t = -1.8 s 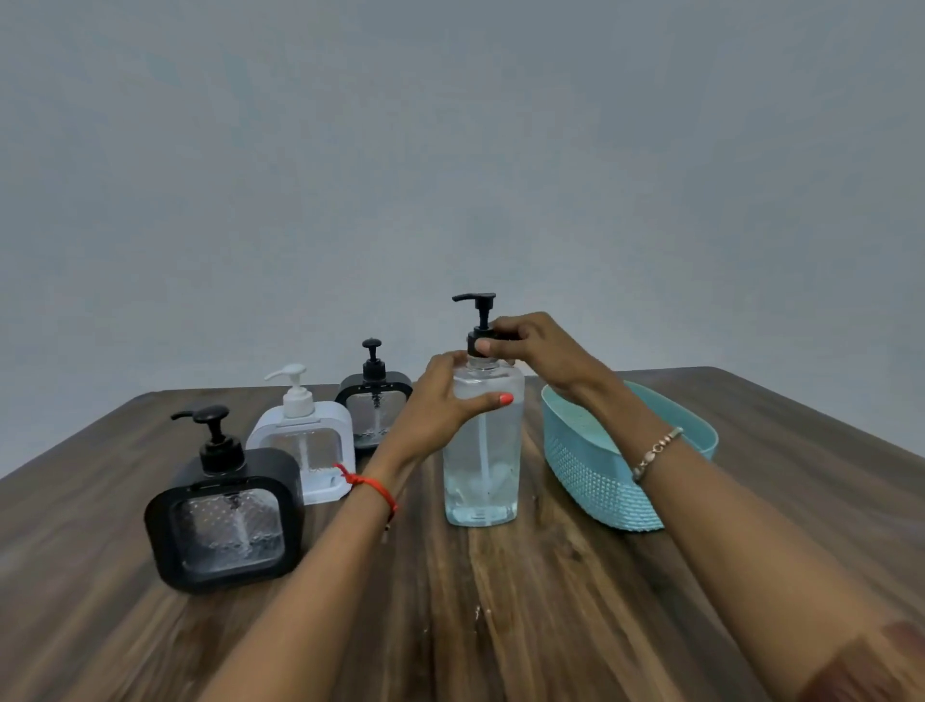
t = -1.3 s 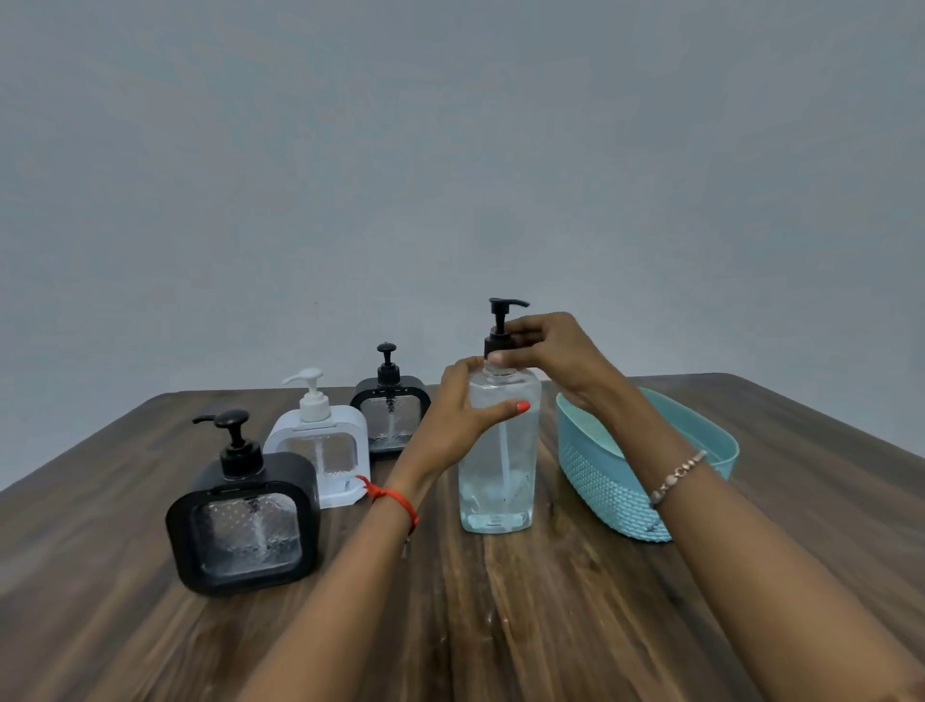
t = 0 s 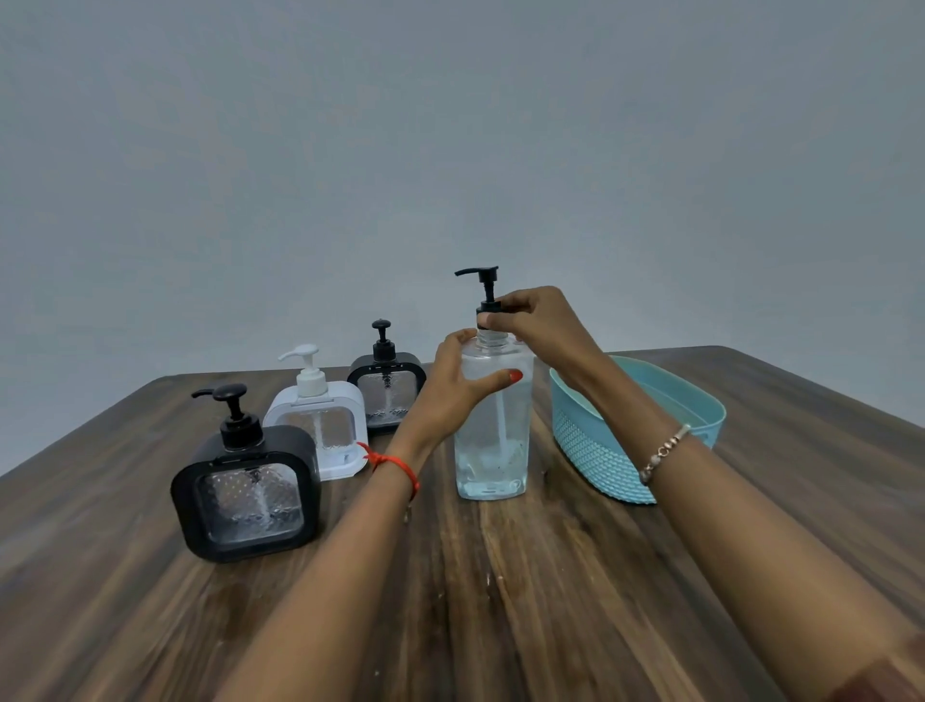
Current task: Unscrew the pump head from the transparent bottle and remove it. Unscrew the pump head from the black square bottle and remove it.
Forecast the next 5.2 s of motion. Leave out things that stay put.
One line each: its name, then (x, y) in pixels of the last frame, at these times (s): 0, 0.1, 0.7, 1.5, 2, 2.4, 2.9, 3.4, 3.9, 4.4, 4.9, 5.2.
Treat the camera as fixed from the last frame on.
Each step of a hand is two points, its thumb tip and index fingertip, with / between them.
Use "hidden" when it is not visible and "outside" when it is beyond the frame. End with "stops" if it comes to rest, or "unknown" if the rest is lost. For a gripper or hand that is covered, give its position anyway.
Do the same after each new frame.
tall transparent bottle: (493, 420) (494, 420) (495, 420) (498, 419) (500, 421) (510, 435) (465, 462) stops
black pump head with long tube: (490, 311) (492, 312) (493, 294) (555, 178) (665, 233) (581, 517) (583, 548) stops
black square bottle: (247, 496) (247, 496) (247, 496) (247, 496) (247, 496) (247, 496) (247, 496) (247, 496) (281, 502) (413, 510) (412, 521) (411, 536)
black pump head with short tube: (241, 430) (241, 430) (241, 430) (241, 430) (241, 430) (241, 430) (241, 430) (241, 430) (275, 428) (412, 432) (409, 443) (410, 456)
left hand: (516, 365)/(479, 325) (516, 365)/(479, 325) (517, 368)/(478, 328) (517, 370)/(477, 328) (517, 370)/(476, 329) (517, 372)/(455, 325) (465, 373)/(420, 323) (233, 408)/(140, 348) (285, 483)/(247, 424) (418, 491)/(390, 448) (404, 503)/(402, 459) (395, 512)/(404, 466)
right hand: (477, 319)/(478, 311) (468, 323)/(483, 321) (474, 303)/(480, 302) (527, 177)/(539, 192) (615, 260)/(637, 221) (582, 511)/(541, 487) (592, 494)/(530, 472) (279, 455)/(294, 390) (296, 468)/(313, 421) (381, 448)/(410, 453) (405, 460)/(406, 447) (413, 468)/(389, 453)

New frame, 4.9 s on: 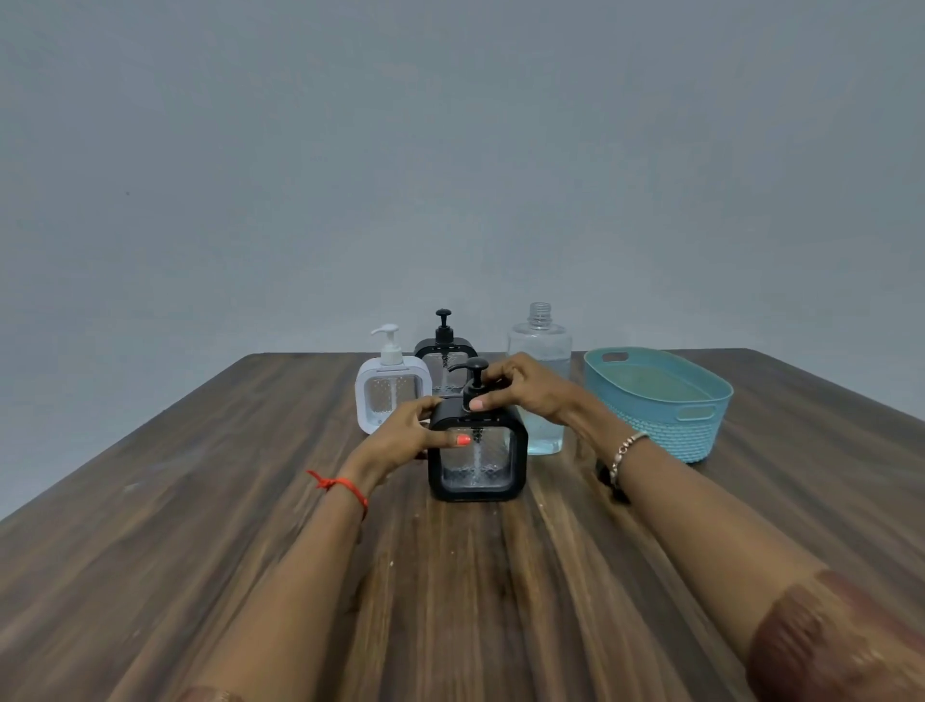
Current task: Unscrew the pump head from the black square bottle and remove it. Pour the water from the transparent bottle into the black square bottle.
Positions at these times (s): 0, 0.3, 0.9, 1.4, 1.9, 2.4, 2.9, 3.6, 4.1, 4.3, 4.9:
tall transparent bottle: (541, 362) (541, 362) (541, 362) (541, 362) (541, 362) (541, 362) (541, 362) (535, 385) (542, 359) (548, 357) (557, 358)
black square bottle: (477, 453) (477, 462) (465, 454) (469, 439) (466, 447) (435, 445) (440, 446) (439, 427) (449, 407) (452, 403) (460, 391)
black pump head with short tube: (477, 394) (479, 401) (472, 378) (475, 371) (509, 311) (520, 484) (496, 502) stops
left hand: (470, 440)/(468, 410) (465, 445)/(470, 414) (461, 417)/(468, 406) (463, 407)/(458, 387) (455, 413)/(459, 389) (422, 420)/(422, 395) (427, 420)/(422, 391) (434, 409)/(416, 380) (456, 387)/(420, 361) (464, 379)/(425, 352) (481, 377)/(437, 345)
right hand: (472, 408)/(471, 401) (479, 413)/(460, 403) (468, 389)/(449, 371) (469, 372)/(472, 362) (512, 315)/(498, 299) (546, 479)/(498, 472) (560, 435)/(528, 405) (509, 395)/(543, 356) (525, 385)/(546, 320) (544, 383)/(548, 319) (573, 398)/(551, 325)

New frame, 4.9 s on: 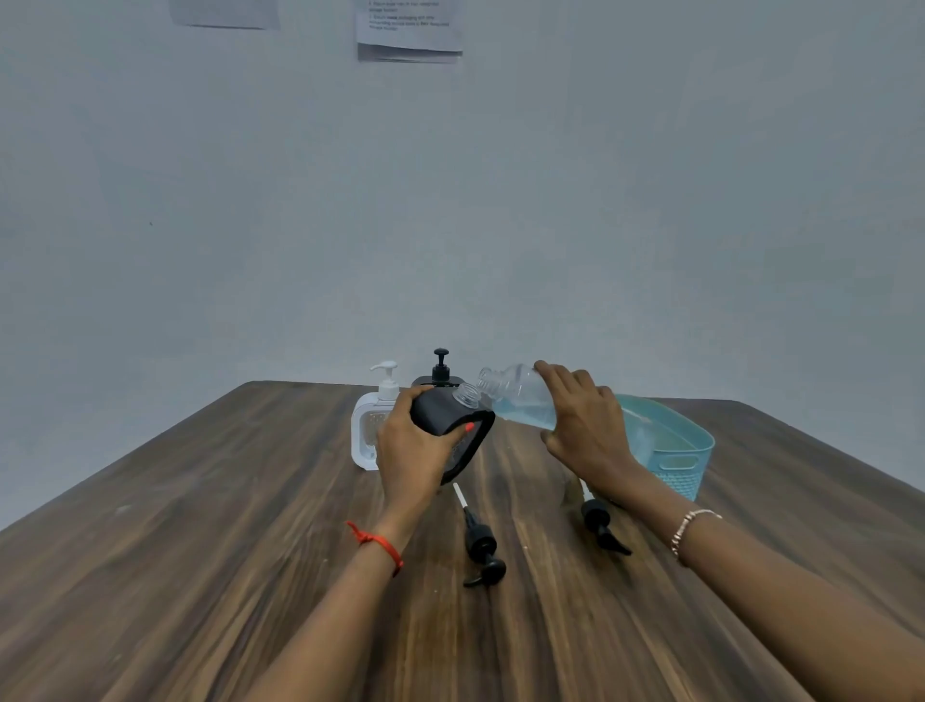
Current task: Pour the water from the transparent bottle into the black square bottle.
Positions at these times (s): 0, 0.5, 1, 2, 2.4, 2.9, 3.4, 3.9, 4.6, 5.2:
tall transparent bottle: (541, 405) (538, 407) (549, 411) (557, 415) (556, 417) (553, 418) stops
black square bottle: (452, 430) (452, 434) (453, 437) (460, 445) (458, 448) (457, 449) (456, 449) stops
left hand: (473, 417)/(433, 384) (474, 422)/(435, 386) (473, 425)/(434, 391) (479, 433)/(439, 396) (477, 437)/(435, 400) (477, 436)/(435, 401) (476, 436)/(434, 401) (475, 440)/(434, 406) stops

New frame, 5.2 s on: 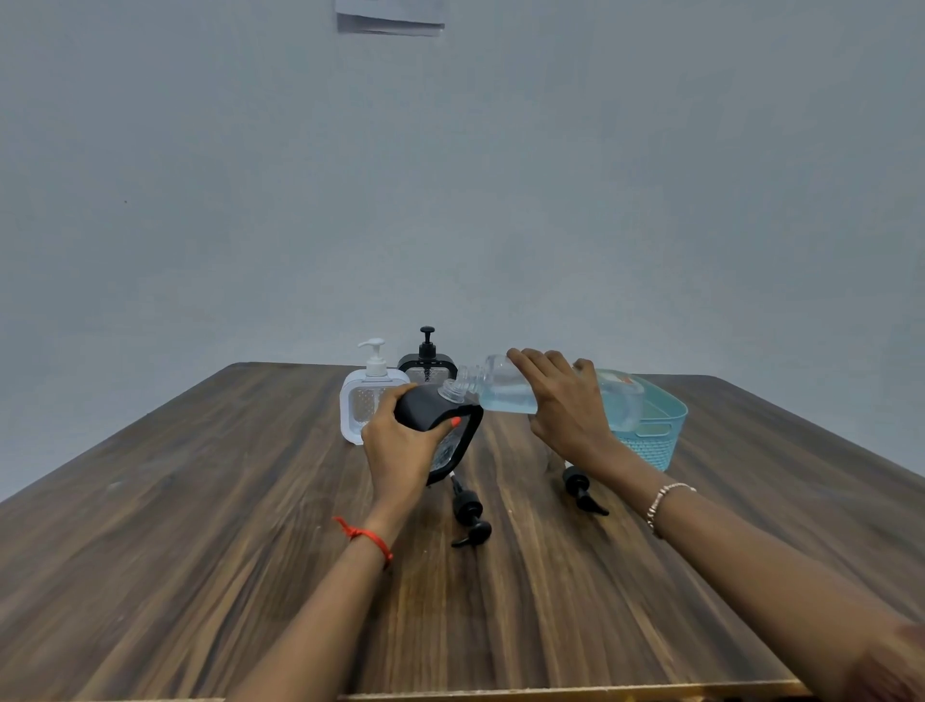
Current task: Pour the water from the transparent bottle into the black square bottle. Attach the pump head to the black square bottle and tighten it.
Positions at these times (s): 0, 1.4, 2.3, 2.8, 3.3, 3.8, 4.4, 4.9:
tall transparent bottle: (532, 391) (508, 406) (550, 420) stops
black square bottle: (441, 426) (424, 439) (408, 437) (444, 446) (450, 448) (450, 453) (460, 455) (462, 460)
black pump head with short tube: (467, 507) (467, 507) (490, 433) (488, 288) (456, 379) (453, 386) (461, 386) (468, 391)
left hand: (461, 412)/(421, 383) (419, 419)/(398, 390) (401, 418)/(384, 386) (439, 423)/(422, 388) (445, 423)/(427, 389) (446, 428)/(426, 394) (454, 430)/(437, 398) (463, 436)/(438, 400)
right hand: (551, 412)/(517, 358) (509, 424)/(518, 373) (488, 449)/(476, 434) (477, 290)/(475, 290) (434, 383)/(473, 396) (482, 372)/(475, 357) (445, 400)/(460, 383) (430, 396)/(473, 401)

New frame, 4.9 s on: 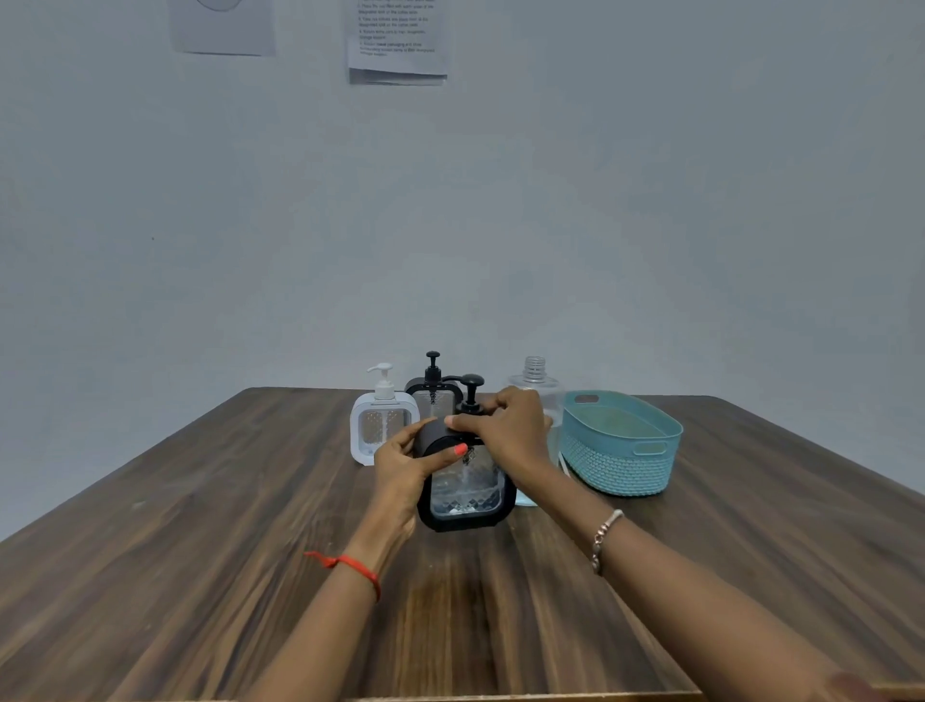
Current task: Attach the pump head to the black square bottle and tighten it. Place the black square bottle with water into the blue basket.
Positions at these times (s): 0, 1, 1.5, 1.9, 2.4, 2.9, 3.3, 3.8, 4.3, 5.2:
black square bottle: (465, 476) (471, 478) (467, 486) (474, 485) (513, 491) (611, 440) (653, 375) (635, 426) stops
black pump head with short tube: (470, 411) (472, 412) (478, 421) (476, 426) (515, 428) (611, 378) (658, 327) (634, 394) (634, 407) (632, 408)
left hand: (466, 453)/(443, 420) (469, 459)/(450, 427) (478, 463)/(447, 435) (481, 469)/(449, 434) (518, 472)/(489, 434) (618, 418)/(592, 387) (641, 358)/(626, 331) (624, 418)/(621, 407) (623, 425)/(618, 429) (426, 336)/(416, 319)
right hand: (434, 416)/(475, 420) (462, 421)/(458, 413) (454, 417)/(465, 418) (471, 403)/(481, 374) (500, 402)/(517, 389) (637, 419)/(623, 381) (679, 367)/(670, 324) (656, 420)/(644, 392) (657, 434)/(638, 408) (494, 341)/(489, 315)

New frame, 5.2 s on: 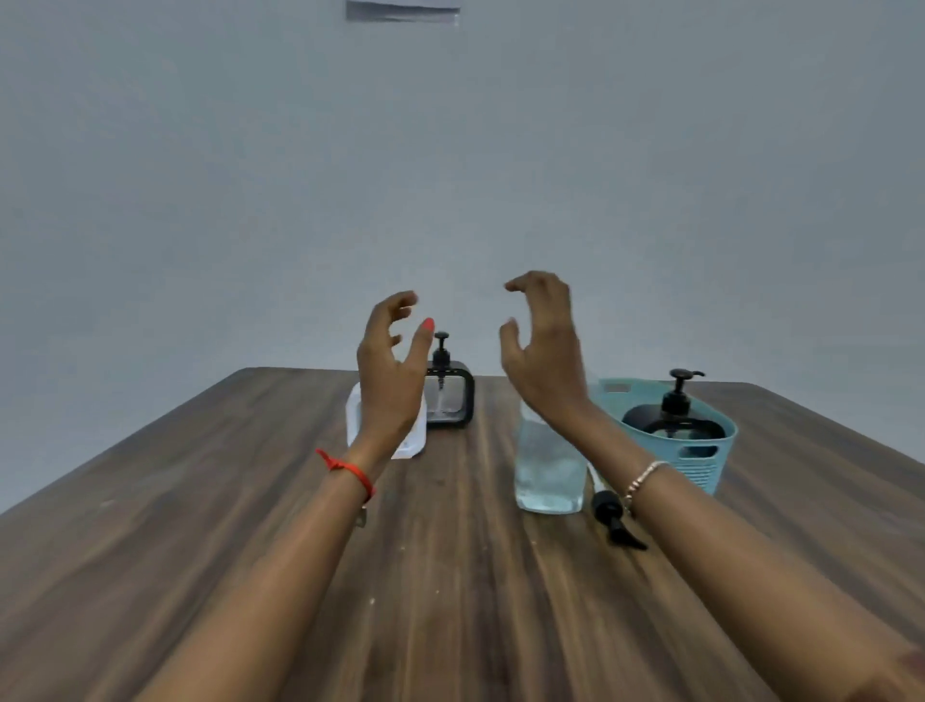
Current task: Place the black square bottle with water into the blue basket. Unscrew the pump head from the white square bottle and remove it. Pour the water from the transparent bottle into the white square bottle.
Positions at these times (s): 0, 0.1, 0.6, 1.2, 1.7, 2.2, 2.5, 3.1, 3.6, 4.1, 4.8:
white square bottle: (390, 426) (390, 426) (384, 417) (430, 422) (449, 461) (452, 453) (449, 459) (450, 457) (416, 466) (393, 444) (408, 447)
white pump head: (384, 374) (384, 374) (384, 374) (437, 362) (453, 371) (462, 379) (460, 383) (464, 382) (511, 325) (469, 532) (466, 537)
left hand: (430, 316)/(418, 294) (408, 346)/(367, 320) (389, 414)/(377, 396) (428, 410)/(412, 391) (437, 443)/(447, 402) (439, 442)/(441, 406) (438, 447)/(436, 408) (439, 446)/(431, 408) (407, 456)/(393, 424) (390, 438)/(363, 417) (404, 441)/(379, 415)
right hand: (515, 323)/(508, 290) (464, 345)/(460, 310) (400, 422)/(406, 396) (407, 362)/(426, 372) (428, 386)/(432, 382) (451, 385)/(457, 391) (471, 400)/(462, 363) (440, 400)/(465, 399) (492, 334)/(501, 315) (486, 549)/(449, 533) (501, 548)/(454, 514)

